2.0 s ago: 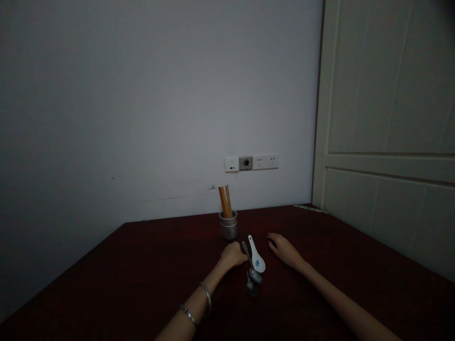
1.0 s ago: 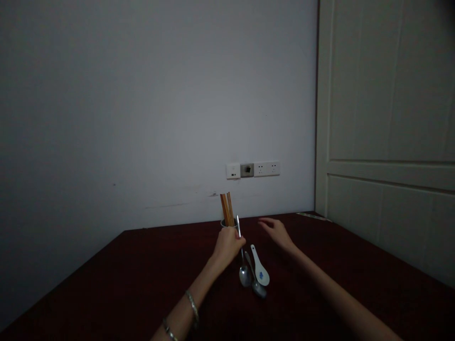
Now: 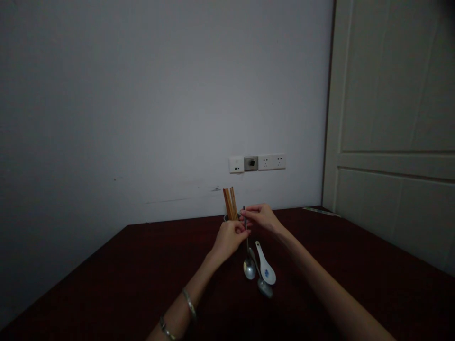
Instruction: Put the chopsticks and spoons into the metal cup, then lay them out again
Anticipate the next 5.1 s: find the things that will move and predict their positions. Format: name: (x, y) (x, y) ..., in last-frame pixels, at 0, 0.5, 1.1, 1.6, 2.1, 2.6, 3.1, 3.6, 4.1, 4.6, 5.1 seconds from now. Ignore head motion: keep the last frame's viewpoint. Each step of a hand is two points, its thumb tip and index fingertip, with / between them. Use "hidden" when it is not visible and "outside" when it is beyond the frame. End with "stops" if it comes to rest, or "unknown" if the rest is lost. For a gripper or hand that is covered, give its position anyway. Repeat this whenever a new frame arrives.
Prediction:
long thin metal spoon: (247, 246) (242, 241) (242, 239) (238, 207) (231, 211) (223, 210) (229, 215) (233, 222) (233, 218) (229, 193) (227, 206)
left hand: (249, 232)/(247, 237) (245, 234)/(246, 236) (244, 238)/(244, 239) (251, 219)/(254, 223) (229, 211)/(231, 213) (221, 203)/(222, 204) (231, 208)/(231, 209) (235, 213)/(237, 216) (233, 213)/(235, 214) (205, 214)/(208, 218) (205, 217)/(207, 221)
right hand: (240, 212)/(241, 215) (242, 211)/(243, 214) (249, 219)/(253, 224) (257, 199)/(260, 201) (252, 204)/(253, 206) (235, 229)/(237, 232) (226, 243)/(230, 246) (240, 193)/(239, 193) (234, 190)/(234, 193) (230, 170)/(230, 173) (227, 187)/(227, 190)

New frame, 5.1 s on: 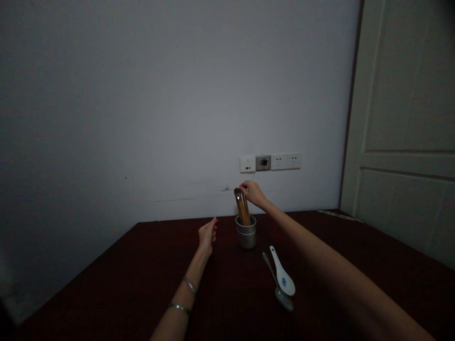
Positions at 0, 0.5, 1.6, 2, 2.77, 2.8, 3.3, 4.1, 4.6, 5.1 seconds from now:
metal tablespoon: (277, 284) (277, 284) (277, 284) (277, 284) (277, 284) (277, 284) (277, 284) (279, 290) (280, 290) (269, 265)
left hand: (217, 218)/(218, 222) (217, 220)/(219, 224) (221, 221)/(224, 226) (222, 222)/(224, 226) (241, 225)/(240, 228) (246, 231)/(245, 233) (266, 274)/(272, 269) (273, 281)/(281, 280) (271, 284)/(276, 285) (263, 264)/(267, 262)
right hand: (239, 188)/(239, 190) (238, 198)/(238, 200) (239, 200)/(239, 200) (243, 198)/(243, 198) (289, 251)/(286, 250) (290, 253)/(286, 252) (294, 260)/(289, 259) (294, 262)/(289, 260) (294, 262)/(289, 260) (292, 254)/(288, 253)

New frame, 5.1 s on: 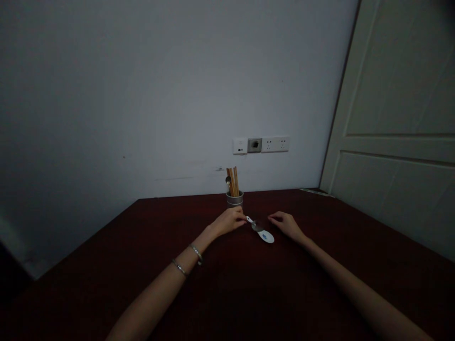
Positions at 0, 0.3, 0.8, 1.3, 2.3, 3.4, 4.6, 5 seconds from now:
metal tablespoon: (250, 224) (242, 198) (235, 193) (238, 195) (236, 175) (233, 188) stops
left hand: (246, 223)/(249, 222) (242, 203)/(241, 202) (240, 194)/(237, 196) (241, 198)/(238, 199) (224, 188)/(223, 192) (216, 193)/(217, 200) (219, 196)/(220, 204) (223, 204)/(223, 210)
right hand: (270, 218)/(268, 218) (262, 197)/(260, 196) (254, 183)/(252, 183) (250, 184)/(248, 184) (239, 162)/(238, 165) (235, 181)/(235, 184) (239, 179)/(239, 180) (256, 201)/(256, 200)

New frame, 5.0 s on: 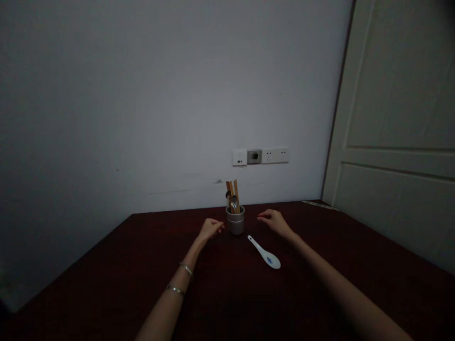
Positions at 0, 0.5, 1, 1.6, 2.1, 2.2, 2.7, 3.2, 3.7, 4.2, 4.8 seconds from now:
white ceramic soup spoon: (267, 255) (267, 255) (268, 256) (255, 232) (242, 232) (242, 232) (239, 230) (244, 212) (245, 215) (240, 190) (238, 207)
left hand: (223, 222)/(223, 229) (248, 239)/(246, 244) (256, 237)/(251, 243) (246, 210)/(241, 220) (240, 208)/(235, 217) (240, 209)/(235, 217) (237, 207)/(234, 214) (234, 222)/(229, 230) (247, 239)/(242, 244) (221, 224)/(219, 231) (222, 226)/(220, 233)
right hand: (259, 218)/(258, 217) (271, 238)/(269, 238) (270, 238)/(268, 238) (271, 238)/(269, 239) (272, 239)/(269, 239) (270, 237)/(268, 238) (241, 244)/(242, 249) (255, 205)/(254, 205) (245, 200)/(244, 201) (241, 179)/(241, 180) (238, 200)/(238, 200)

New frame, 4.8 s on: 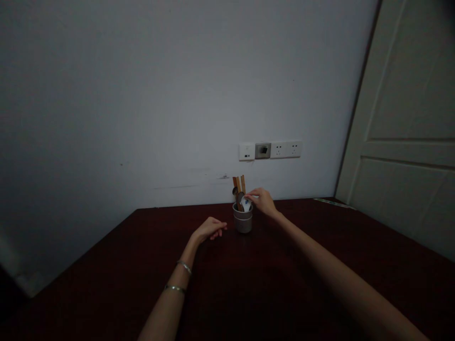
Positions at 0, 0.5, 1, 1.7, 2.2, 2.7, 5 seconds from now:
left hand: (228, 223)/(227, 231) (229, 225)/(227, 233) (230, 226)/(227, 233) (224, 226)/(225, 232) (223, 227)/(225, 235) (222, 230)/(223, 238) unknown
right hand: (246, 196)/(245, 197) (246, 203)/(246, 203) (247, 203)/(246, 202) (265, 237)/(260, 231) (266, 250)/(263, 243) (267, 251)/(263, 244) (254, 219)/(253, 207)

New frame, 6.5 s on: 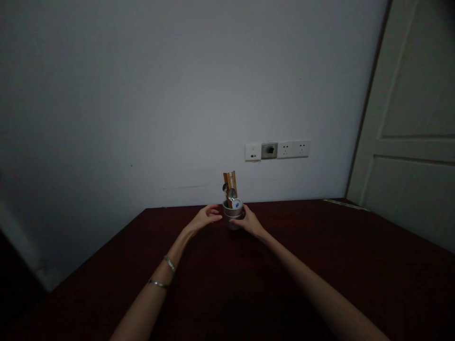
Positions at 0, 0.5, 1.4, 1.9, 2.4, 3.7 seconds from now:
long thin metal spoon: (226, 194) (181, 203) (158, 214) stops
metal tablespoon: (232, 195) (188, 204) (166, 214) stops
white ceramic soup spoon: (237, 205) (191, 213) (170, 223) stops
metal cup: (233, 215) (189, 225) (167, 235) stops
left hand: (221, 217)/(219, 208) (187, 229)/(187, 214) (166, 238)/(169, 222) (168, 239)/(170, 223) unknown
right hand: (231, 221)/(235, 206) (186, 232)/(192, 213) (164, 244)/(170, 222) (165, 244)/(172, 222) (166, 247)/(174, 223) (167, 248)/(173, 225)

